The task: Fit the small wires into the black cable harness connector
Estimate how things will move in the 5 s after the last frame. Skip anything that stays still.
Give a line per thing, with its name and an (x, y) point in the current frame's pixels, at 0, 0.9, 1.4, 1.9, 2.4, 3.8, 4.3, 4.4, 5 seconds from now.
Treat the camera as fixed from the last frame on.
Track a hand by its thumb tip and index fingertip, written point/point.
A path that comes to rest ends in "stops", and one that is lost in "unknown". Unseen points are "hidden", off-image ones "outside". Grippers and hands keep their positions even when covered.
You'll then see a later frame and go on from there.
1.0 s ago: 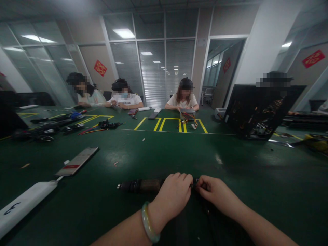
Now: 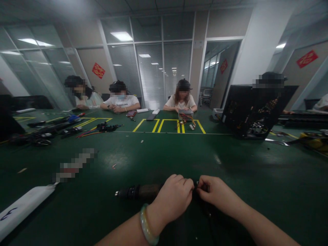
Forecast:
left hand: (191, 191)/(192, 191) (190, 190)/(190, 189) (190, 191)/(191, 190) (189, 190)/(190, 190) (189, 188)/(191, 187) stops

